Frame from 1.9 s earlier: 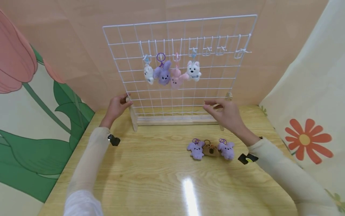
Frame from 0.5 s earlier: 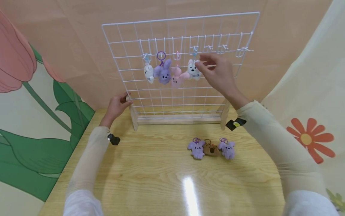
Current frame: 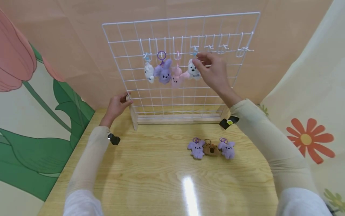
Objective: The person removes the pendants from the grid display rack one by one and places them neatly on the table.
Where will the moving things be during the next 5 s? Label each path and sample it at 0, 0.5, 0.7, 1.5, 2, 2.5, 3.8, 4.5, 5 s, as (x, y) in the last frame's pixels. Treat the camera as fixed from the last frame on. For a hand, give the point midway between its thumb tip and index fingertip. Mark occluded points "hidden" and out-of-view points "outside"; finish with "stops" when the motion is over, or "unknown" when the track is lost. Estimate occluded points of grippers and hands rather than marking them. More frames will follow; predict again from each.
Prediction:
white plush dog pendant with blue scarf: (194, 70) (193, 70) (193, 71) (196, 71) (196, 75) (195, 85) (185, 125) (182, 142) (182, 152)
right hand: (200, 58) (199, 59) (199, 60) (204, 58) (204, 62) (203, 74) (191, 117) (188, 135) (186, 144)

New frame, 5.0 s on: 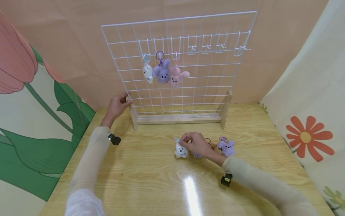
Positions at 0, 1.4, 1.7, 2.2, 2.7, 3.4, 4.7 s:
right hand: (186, 144) (186, 142) (187, 139) (189, 121) (194, 98) (189, 65) (182, 56)

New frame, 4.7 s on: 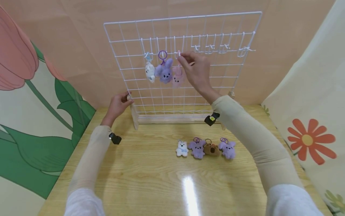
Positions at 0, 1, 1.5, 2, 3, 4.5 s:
pink plush bunny pendant: (178, 76) (180, 82) (180, 89) (176, 102) (172, 126) (171, 151)
right hand: (185, 56) (188, 56) (187, 65) (183, 81) (177, 112) (175, 138)

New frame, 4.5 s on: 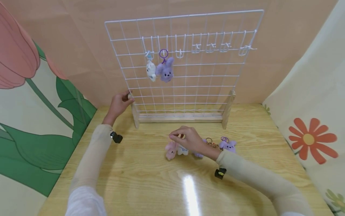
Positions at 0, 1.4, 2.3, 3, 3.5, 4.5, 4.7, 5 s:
right hand: (176, 137) (173, 133) (176, 126) (181, 96) (179, 71) (174, 56) stops

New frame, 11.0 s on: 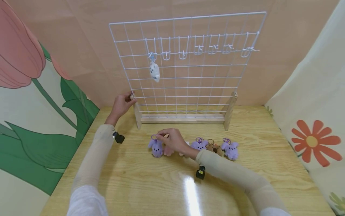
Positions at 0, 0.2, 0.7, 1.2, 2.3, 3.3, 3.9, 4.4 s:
right hand: (162, 137) (163, 136) (163, 134) (163, 136) (165, 130) (166, 96) (164, 71) (161, 66)

